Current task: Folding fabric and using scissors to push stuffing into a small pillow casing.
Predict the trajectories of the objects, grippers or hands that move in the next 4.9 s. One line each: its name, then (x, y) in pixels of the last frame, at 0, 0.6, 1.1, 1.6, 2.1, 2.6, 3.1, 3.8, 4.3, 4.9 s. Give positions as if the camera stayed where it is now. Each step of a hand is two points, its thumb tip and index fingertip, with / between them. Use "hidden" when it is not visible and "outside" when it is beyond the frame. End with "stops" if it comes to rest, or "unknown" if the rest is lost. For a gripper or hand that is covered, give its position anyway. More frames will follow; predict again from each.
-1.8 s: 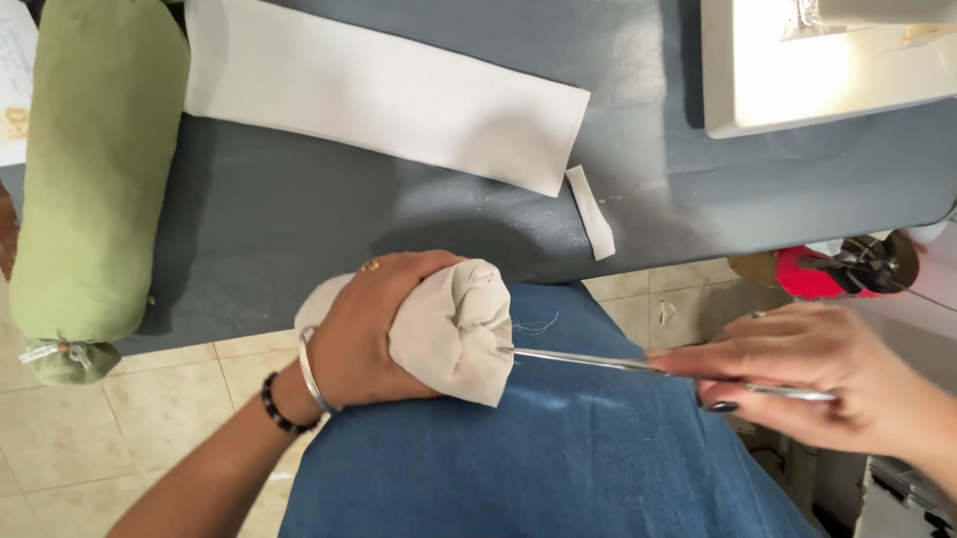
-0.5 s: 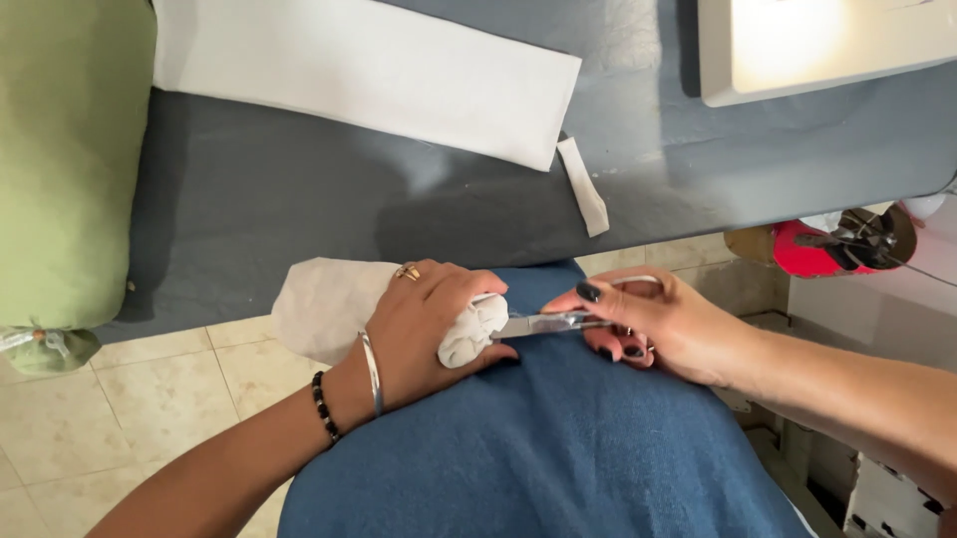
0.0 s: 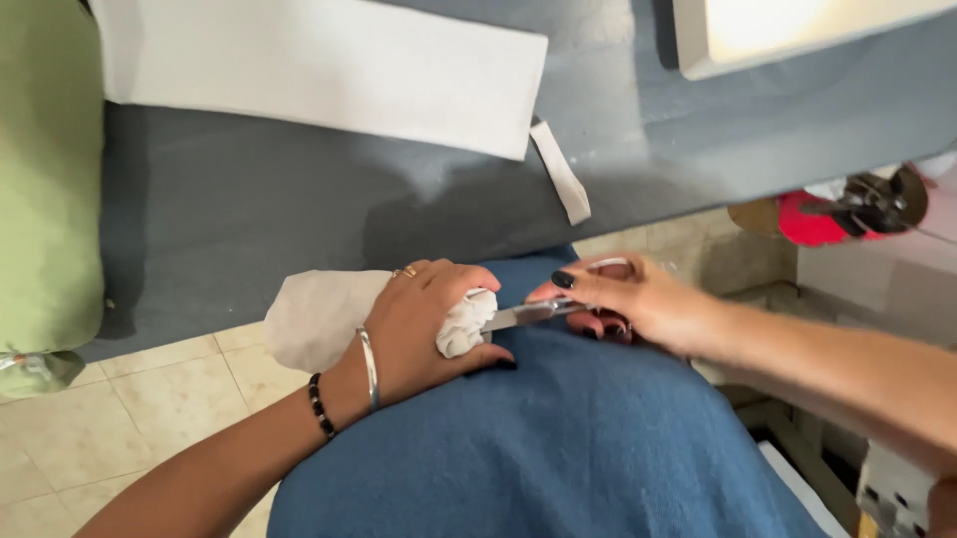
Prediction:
small stuffed white pillow roll: (377, 317) (381, 230) (370, 239) (373, 231) (369, 231) (356, 245) (358, 238) (345, 251) (352, 253) (343, 256)
silver scissors: (550, 309) (723, 145) (715, 145) stops
left hand: (514, 353)/(496, 290) (462, 264)/(435, 161) (451, 258)/(431, 179) (369, 258)/(306, 213) (331, 280)/(312, 264) (291, 281)/(287, 267) (239, 282)/(230, 252) (436, 276)/(425, 197) (440, 275)/(430, 194) (433, 273)/(415, 189)
right hand: (562, 271)/(530, 297) (713, 213)/(736, 147) (458, 243)/(463, 203) (465, 225)/(461, 192) (433, 238)/(444, 210) (454, 241)/(452, 222) (463, 244)/(464, 249) (436, 234)/(438, 222) (462, 243)/(442, 239) (466, 232)/(450, 213)

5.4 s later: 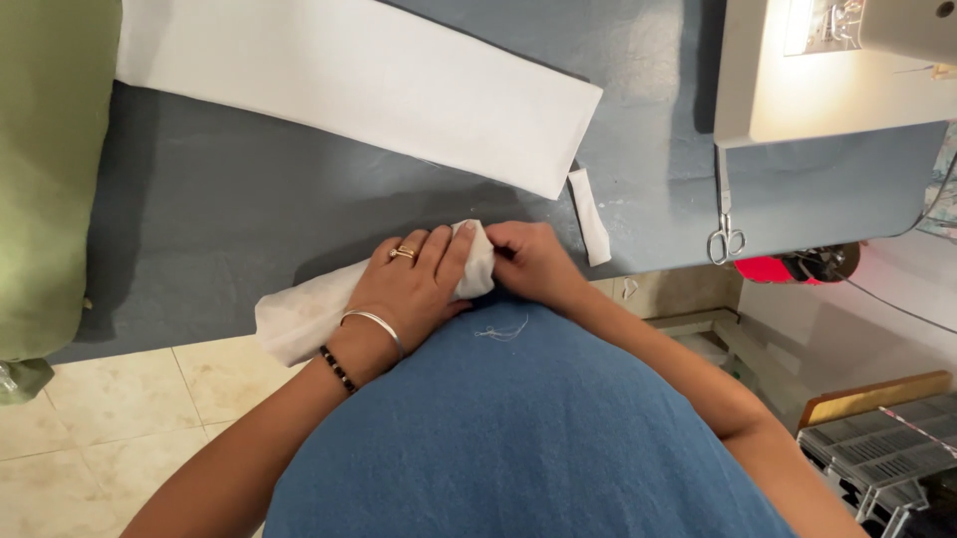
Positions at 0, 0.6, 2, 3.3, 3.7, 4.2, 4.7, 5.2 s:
small stuffed white pillow roll: (377, 291) (374, 294) (381, 273) (394, 267) (412, 265) (703, 220) (700, 216) (616, 263)
small white fabric strip: (589, 217) (589, 217) (589, 217) (589, 217) (731, 176) (742, 175) stops
left hand: (466, 303)/(470, 228) (463, 284)/(469, 229) (466, 287)/(466, 207) (457, 306)/(471, 200) (399, 315)/(393, 215) (627, 213)/(675, 141) (552, 171)/(549, 158) (513, 217)/(545, 187)
right hand: (478, 255)/(474, 247) (457, 281)/(463, 276) (472, 260)/(479, 242) (514, 256)/(504, 221) (719, 207)/(722, 172) (748, 274)/(760, 207) (766, 277)/(743, 233) (687, 311)/(685, 250)

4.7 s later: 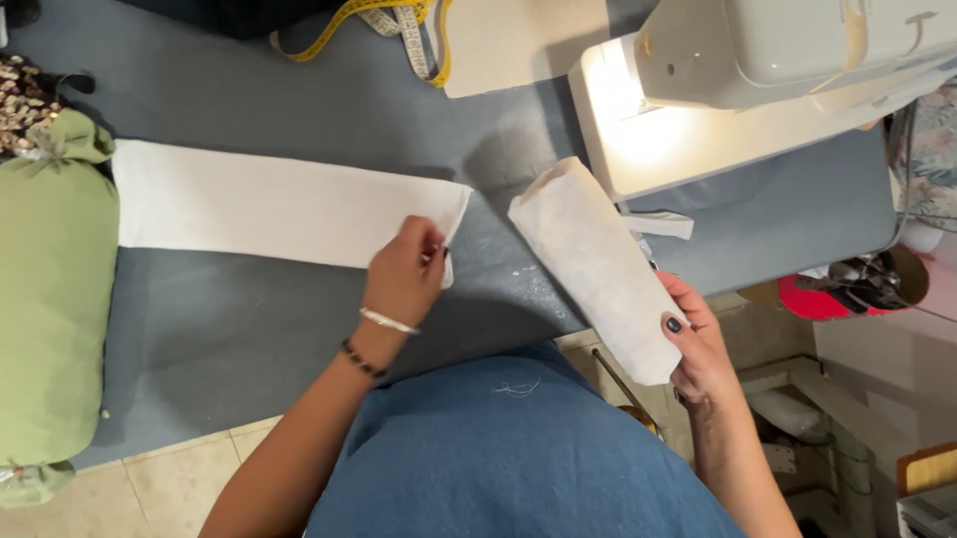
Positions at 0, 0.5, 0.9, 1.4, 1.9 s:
small stuffed white pillow roll: (601, 269) (525, 326) (532, 315) (581, 249) (437, 111)
long white fabric casing: (292, 209) (283, 219) (272, 219) (283, 223) (321, 230)
left hand: (441, 255)/(433, 245) (404, 301)/(418, 271) (409, 317)/(426, 275) (442, 305)/(443, 262) (356, 270)/(364, 235)
right hand: (670, 318)/(657, 277) (595, 364)/(590, 303) (598, 339)/(592, 285) (650, 274)/(645, 225) (500, 137)/(508, 116)

